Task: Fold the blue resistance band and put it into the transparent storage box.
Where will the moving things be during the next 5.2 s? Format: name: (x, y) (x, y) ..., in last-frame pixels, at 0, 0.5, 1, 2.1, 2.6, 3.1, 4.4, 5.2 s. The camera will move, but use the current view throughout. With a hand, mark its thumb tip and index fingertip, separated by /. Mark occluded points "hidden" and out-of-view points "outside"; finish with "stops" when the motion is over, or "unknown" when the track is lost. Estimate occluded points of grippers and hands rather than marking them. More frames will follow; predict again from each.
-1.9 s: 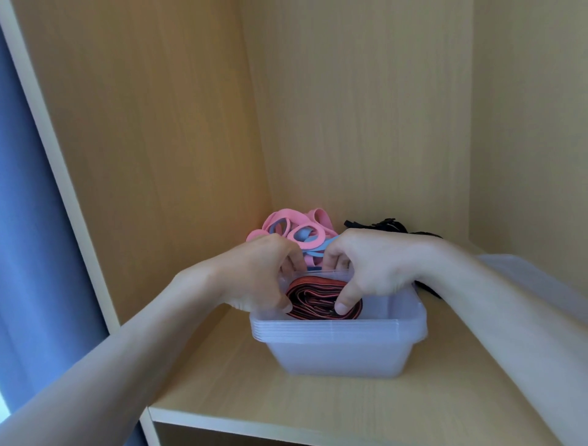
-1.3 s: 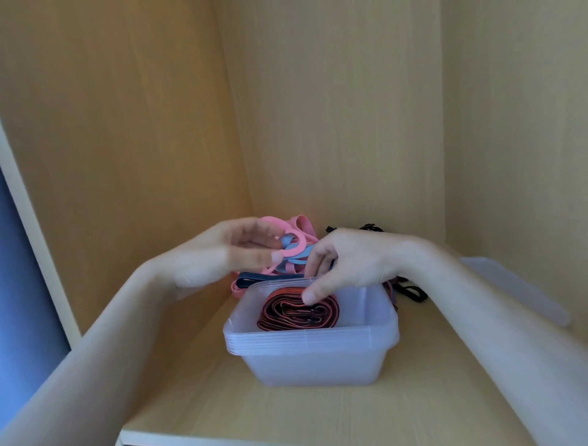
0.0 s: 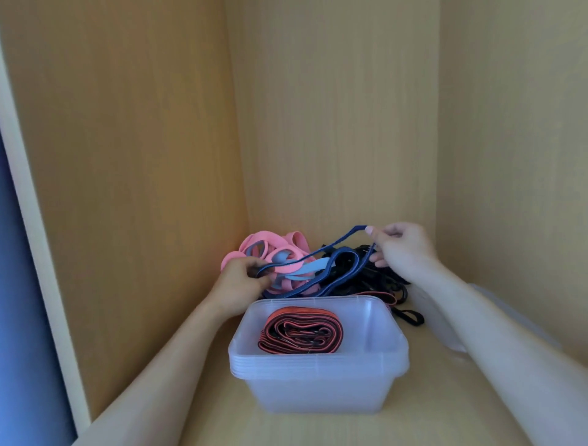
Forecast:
blue striped resistance band: (329, 267) (316, 270) (334, 260) (290, 212) (346, 165) (340, 221) (345, 192) (335, 207)
left hand: (271, 279)/(276, 274) (270, 250)/(273, 247) (281, 264)/(283, 259) (287, 259)/(296, 255) (330, 172)/(340, 205) (308, 211)/(320, 215) (304, 138)/(296, 133) (326, 164)/(309, 145)
right hand: (366, 226)/(373, 235) (349, 264)/(355, 262) (348, 236)/(356, 244) (307, 150)/(307, 157) (365, 141)/(372, 139) (345, 163)/(352, 174) (316, 149)/(317, 150) (310, 144)/(315, 140)

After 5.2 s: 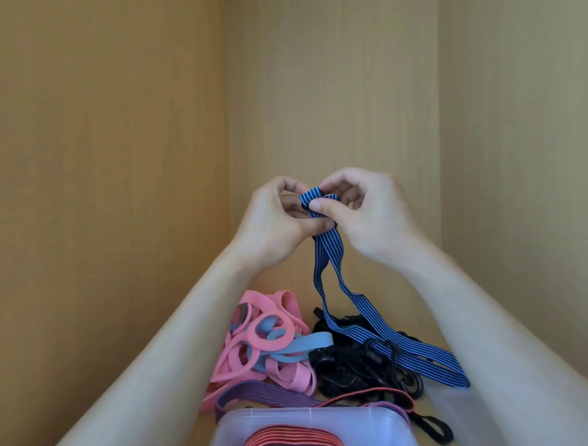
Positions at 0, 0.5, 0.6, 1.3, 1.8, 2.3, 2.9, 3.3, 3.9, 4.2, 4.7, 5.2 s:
blue striped resistance band: (338, 280) (352, 272) (350, 269) (305, 216) (326, 228) (338, 260) (334, 263) (333, 282) (313, 295) (309, 306) (322, 297) (318, 300)
left hand: (327, 224)/(308, 201) (350, 276)/(353, 265) (344, 270)/(349, 266) (304, 227)/(310, 225) (298, 252)/(308, 265) (301, 288)/(308, 302) (291, 289)/(298, 306) (314, 268)/(312, 258) (320, 224)/(317, 219) (294, 207)/(286, 204) (316, 213)/(321, 213) (317, 219)/(322, 221)
right hand: (310, 201)/(316, 197) (365, 155)/(376, 149) (369, 150)/(382, 144) (417, 144)/(426, 132) (437, 147)/(447, 135) (451, 178)/(459, 169) (444, 186)/(447, 177) (384, 201)/(386, 195) (327, 217)/(327, 210) (352, 204)/(346, 197) (336, 202)/(336, 199) (325, 207)/(329, 193)

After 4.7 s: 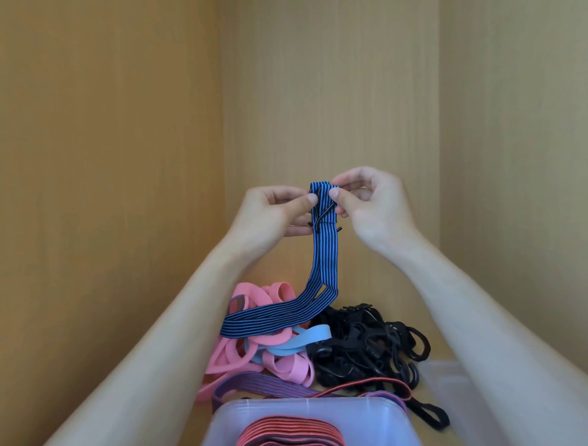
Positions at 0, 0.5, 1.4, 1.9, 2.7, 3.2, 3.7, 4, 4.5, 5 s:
blue striped resistance band: (319, 287) (315, 290) (299, 272) (302, 279) (310, 286) (301, 280) (312, 287) (303, 288) (290, 273) (307, 277)
left hand: (313, 202)/(318, 202) (314, 209)/(319, 210) (292, 204)/(307, 211) (292, 211)/(303, 220) (313, 223)/(323, 207) (307, 222)/(311, 192) (315, 246)/(332, 228) (310, 253)/(328, 237) (306, 222)/(316, 227) (311, 218)/(329, 214)
right hand: (334, 190)/(333, 187) (322, 196)/(326, 181) (306, 220)/(308, 192) (297, 240)/(308, 214) (315, 230)/(314, 201) (323, 196)/(319, 192) (321, 216)/(321, 203) (319, 227)/(320, 212) (318, 202)/(317, 186) (327, 208)/(314, 187)

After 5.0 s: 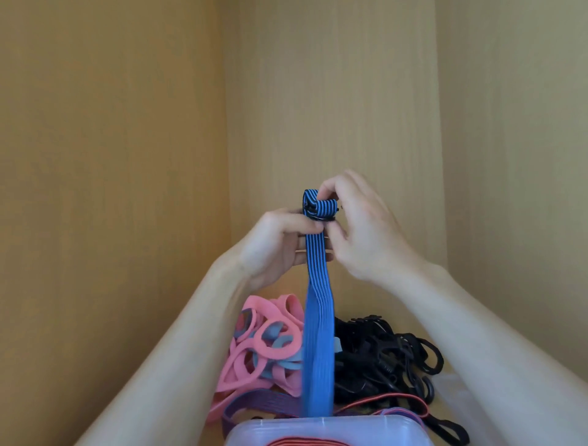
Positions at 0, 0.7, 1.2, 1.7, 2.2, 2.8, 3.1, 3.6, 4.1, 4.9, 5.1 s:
blue striped resistance band: (318, 290) (320, 285) (318, 286) (317, 285) (303, 267) (323, 264) (321, 257) (321, 257) (318, 262) (308, 217) (314, 216)
left hand: (320, 230)/(337, 225) (322, 229)/(322, 205) (336, 228)/(334, 216) (333, 242)/(341, 242) (326, 230)/(334, 235) (330, 210)/(339, 216) (326, 227)/(328, 213) (328, 242)/(337, 212) (335, 234)/(348, 223) (308, 239)/(319, 227) (310, 207)/(340, 204)
right hand: (335, 219)/(322, 199) (328, 217)/(319, 204) (326, 198)/(321, 197) (343, 197)/(338, 193) (336, 194)/(334, 184) (323, 220)/(322, 199) (339, 224)/(314, 203) (333, 206)/(323, 185) (331, 210)/(324, 207) (319, 217)/(319, 178) (324, 216)/(324, 181)

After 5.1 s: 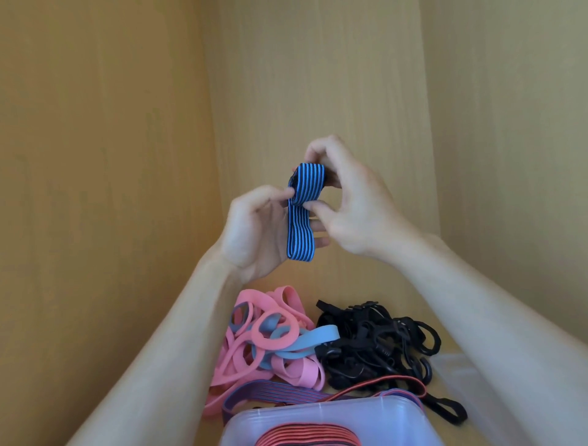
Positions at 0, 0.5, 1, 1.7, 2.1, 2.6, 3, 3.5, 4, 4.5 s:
blue striped resistance band: (302, 204) (297, 214) (313, 219) (328, 219) (334, 224) (308, 309) (312, 427) outside outside outside
left hand: (298, 195)/(328, 191) (311, 211)/(315, 195) (316, 255)/(330, 196) (297, 223)/(301, 209) (306, 237)/(308, 210) (259, 324)/(262, 296) (255, 442)/(265, 415) outside outside outside
right hand: (312, 203)/(310, 167) (325, 214)/(296, 195) (317, 214)/(304, 178) (323, 221)/(336, 211) (332, 218)/(346, 212) (322, 300)/(314, 287) (363, 422)/(345, 392) outside outside outside/(318, 419)

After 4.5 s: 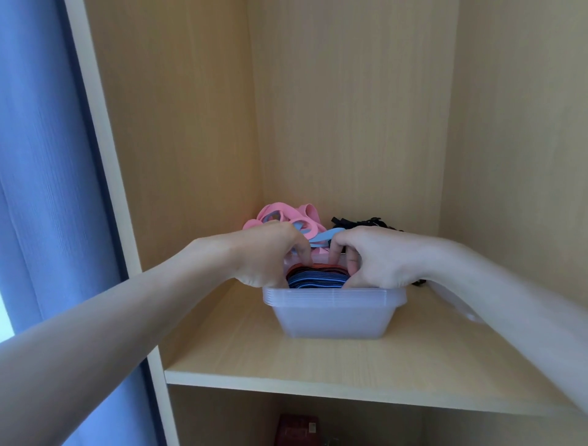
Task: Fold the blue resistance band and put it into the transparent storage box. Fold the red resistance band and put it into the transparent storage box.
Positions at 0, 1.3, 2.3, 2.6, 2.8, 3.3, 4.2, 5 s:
red and black striped resistance band: (379, 247) (379, 247) (385, 257) (359, 245) (356, 227) (347, 213) (320, 221) (322, 208)
left hand: (290, 291)/(311, 272) (307, 199)/(304, 206) (297, 263)/(299, 261) (294, 247)/(294, 258) (300, 237)/(298, 251) (300, 224)/(300, 224) (286, 197)/(290, 200) (279, 187)/(286, 194)
right hand: (336, 289)/(331, 263) (345, 219)/(344, 215) (330, 255)/(328, 253) (340, 244)/(349, 237) (346, 221)/(352, 224) (347, 206)/(347, 208) (302, 219)/(309, 230) (312, 219)/(316, 222)

